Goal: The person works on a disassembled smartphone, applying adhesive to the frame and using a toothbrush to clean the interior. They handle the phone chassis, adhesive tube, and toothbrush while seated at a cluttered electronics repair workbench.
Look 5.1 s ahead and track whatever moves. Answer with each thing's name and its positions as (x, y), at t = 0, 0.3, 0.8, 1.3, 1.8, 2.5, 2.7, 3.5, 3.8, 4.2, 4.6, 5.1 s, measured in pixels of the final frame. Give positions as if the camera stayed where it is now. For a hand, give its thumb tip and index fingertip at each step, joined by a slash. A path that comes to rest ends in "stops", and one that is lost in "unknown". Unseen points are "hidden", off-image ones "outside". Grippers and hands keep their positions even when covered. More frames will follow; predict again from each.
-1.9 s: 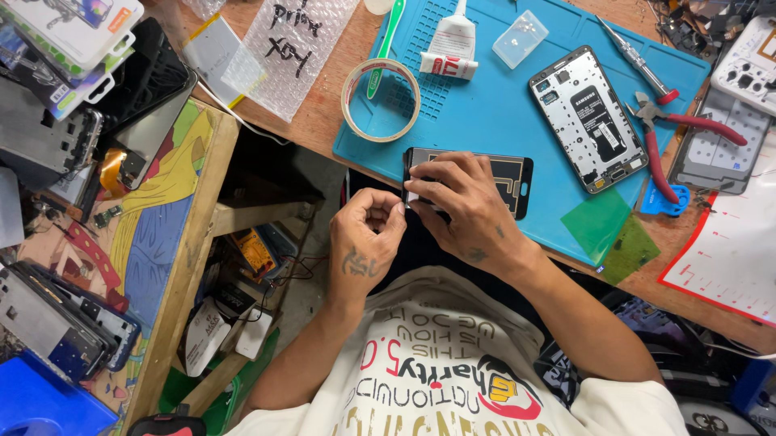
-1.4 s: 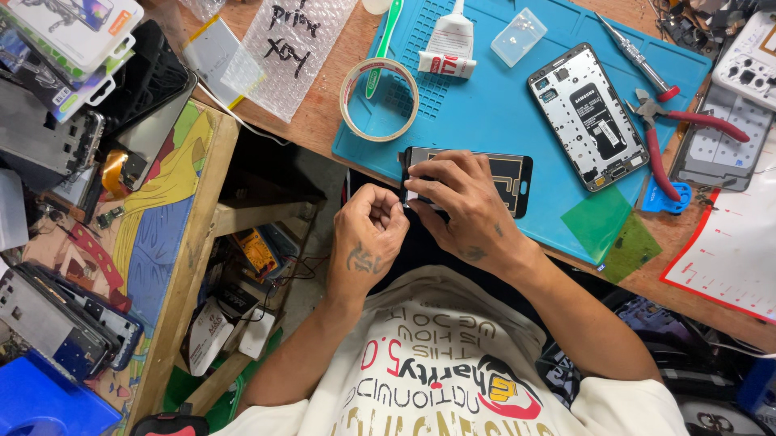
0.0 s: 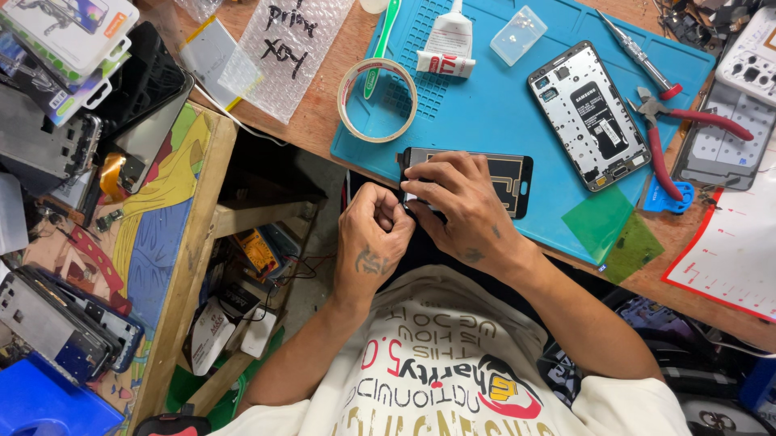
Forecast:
phone display panel: (478, 183) (477, 182) (478, 182) (461, 184) (461, 184) (461, 184) (461, 184) (461, 184) (461, 184) (469, 181) (459, 179) (459, 179)
blue plastic scraper tool: (668, 196) (668, 196) (668, 196) (668, 196) (668, 196) (497, 253) (448, 235) (398, 239) (400, 234) (467, 198) (424, 154) (405, 143)
left hand: (404, 210)/(395, 210) (405, 210)/(395, 209) (406, 205)/(399, 203) (403, 203)/(398, 207) (394, 204)/(395, 208) (387, 205)/(390, 208) (388, 205)/(390, 205) (389, 204)/(394, 205) (390, 202)/(395, 203) (407, 199)/(396, 190) (396, 187)/(390, 183) (397, 186)/(392, 175)
right hand: (416, 208)/(407, 187) (416, 209)/(406, 184) (417, 206)/(408, 179) (631, 199)/(641, 187) (647, 216)/(698, 200) (488, 252)/(499, 241) (436, 236)/(449, 216) (393, 234)/(407, 236) (391, 231)/(409, 231) (455, 209)/(477, 184) (436, 165)/(421, 133) (420, 153)/(400, 124)

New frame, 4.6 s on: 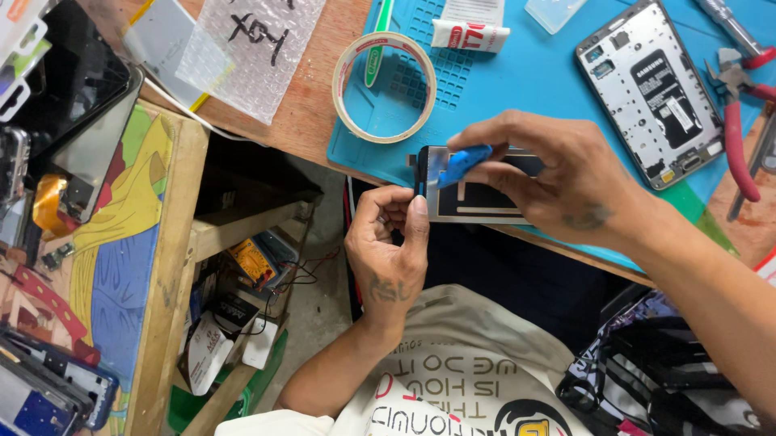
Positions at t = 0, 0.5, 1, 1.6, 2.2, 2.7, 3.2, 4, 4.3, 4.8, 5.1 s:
blue plastic scraper tool: (463, 165) (438, 151) (434, 155) (433, 157) (432, 158) (436, 157) (435, 157) (436, 157) (437, 161) stops
left hand: (422, 200)/(415, 194) (423, 197)/(416, 183) (423, 196)/(417, 183) (423, 196)/(417, 183) (423, 195)/(419, 182) (425, 196)/(419, 184) (425, 197)/(419, 185) (424, 195)/(420, 184) (422, 196)/(420, 184) (438, 200)/(422, 183) (435, 191)/(420, 182)
right hand: (475, 176)/(459, 139) (454, 160)/(431, 128) (448, 161)/(426, 137) (445, 161)/(425, 141) (445, 160)/(422, 141) (446, 163)/(424, 139) (445, 161)/(423, 138) (446, 163)/(424, 139) (446, 165)/(425, 142) (449, 172)/(422, 143) (448, 173)/(419, 143)

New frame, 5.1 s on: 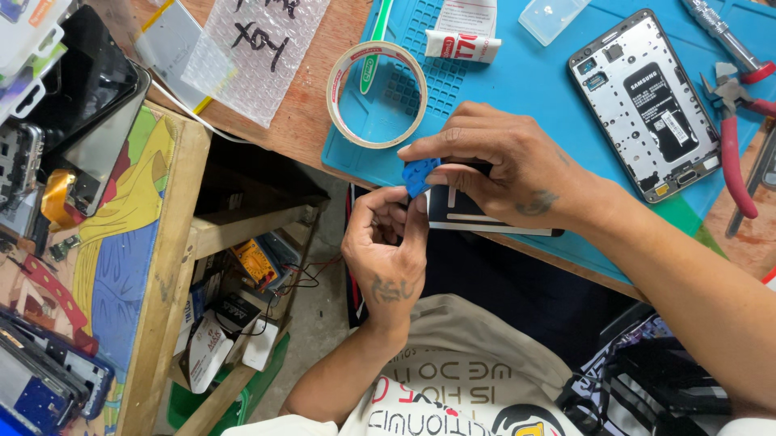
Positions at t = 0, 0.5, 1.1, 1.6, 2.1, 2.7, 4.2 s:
phone display panel: (486, 196) (484, 196) (484, 194) (485, 195) (486, 195) (488, 197) (490, 178)
blue plastic scraper tool: (420, 176) (423, 178) (429, 185) (434, 185) (436, 182) (438, 170) outside
left hand: (424, 201)/(409, 193) (428, 205)/(405, 195) (435, 213)/(409, 203) (434, 214)/(414, 201) (426, 216)/(417, 205) (433, 227)/(423, 219) (750, 282)/(759, 280)
right hand: (434, 185)/(405, 156) (436, 190)/(407, 154) (441, 196)/(413, 162) (447, 195)/(419, 163) (446, 194)/(420, 160) (444, 182)/(426, 141) outside

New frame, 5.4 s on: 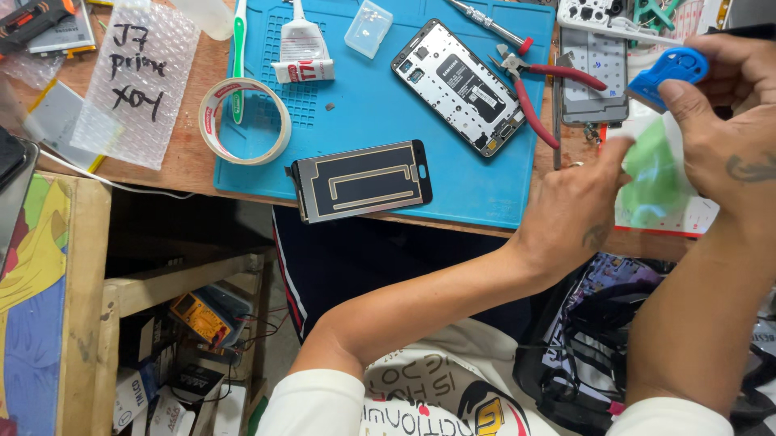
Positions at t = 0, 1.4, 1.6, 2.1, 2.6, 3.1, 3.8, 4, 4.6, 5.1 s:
phone display panel: (361, 182) (361, 182) (361, 182) (365, 182) (365, 186) (367, 190) (367, 195) stops
blue plastic scraper tool: (668, 76) (552, 155) stops
green plastic film: (652, 176) (588, 202) stops
left hand: (623, 180)/(627, 151) (291, 239)/(294, 228) (275, 219)/(292, 215) (290, 217)/(305, 215) (283, 222)/(305, 208) (297, 225)/(319, 205) (295, 223)/(323, 214) (292, 223)/(323, 219) (296, 226)/(323, 224) (299, 227)/(322, 221)
right hand: (671, 93)/(694, 66) (577, 143)/(588, 108) (442, 224)/(436, 157) (345, 229)/(305, 152) (350, 234)/(305, 158) (351, 241)/(319, 182) (351, 248)/(323, 196) stops

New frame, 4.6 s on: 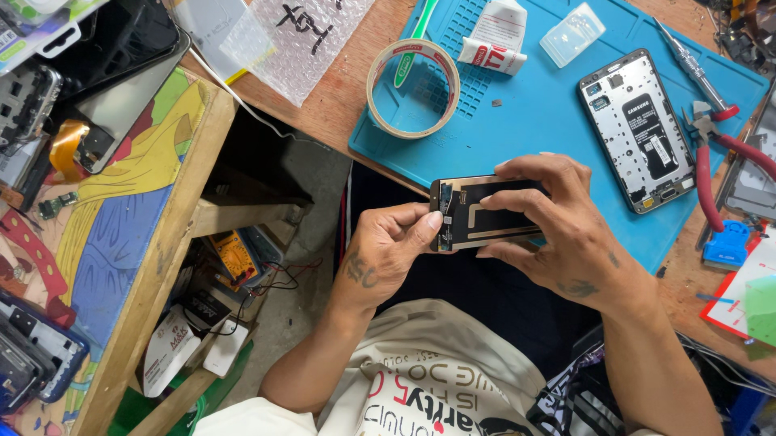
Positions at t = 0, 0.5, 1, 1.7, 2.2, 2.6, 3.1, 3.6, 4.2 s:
right hand: (482, 261)/(487, 202) (482, 263)/(487, 202) (482, 263)/(486, 202) (481, 258)/(490, 205) (465, 260)/(472, 212) (461, 256)/(448, 230) (464, 254)/(444, 236) stops

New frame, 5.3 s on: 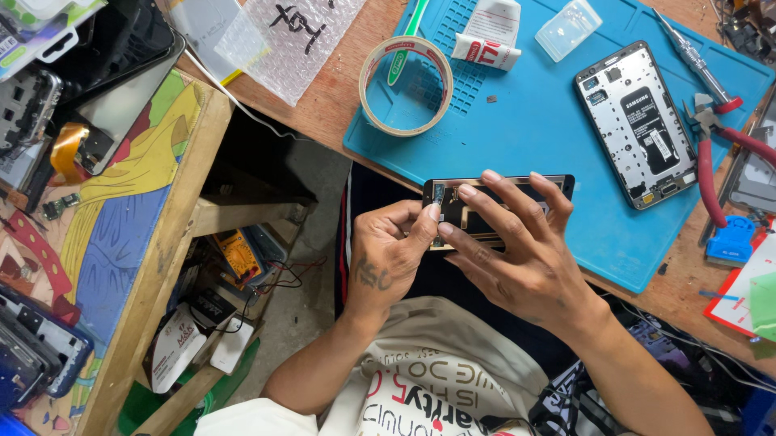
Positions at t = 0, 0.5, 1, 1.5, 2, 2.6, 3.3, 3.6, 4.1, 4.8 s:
phone display panel: (498, 212) (495, 212) (494, 211) (492, 213) (503, 220) (529, 222) (540, 229) (539, 227) (544, 229) (551, 224)
left hand: (435, 206)/(447, 225) (430, 207)/(445, 222) (440, 214)/(447, 226) (444, 221)/(450, 221) (458, 236)/(461, 224) (438, 236)/(474, 194) (517, 277)/(505, 200) (507, 247)/(501, 201) (494, 227)/(499, 198) (495, 224)/(495, 195)
right hand: (450, 260)/(440, 235) (457, 249)/(438, 233) (452, 259)/(437, 246) (461, 253)/(465, 231) (487, 256)/(530, 183) (502, 257)/(568, 182) (509, 261)/(577, 186) (507, 255)/(585, 190) (501, 259)/(610, 203) (593, 264)/(633, 211)

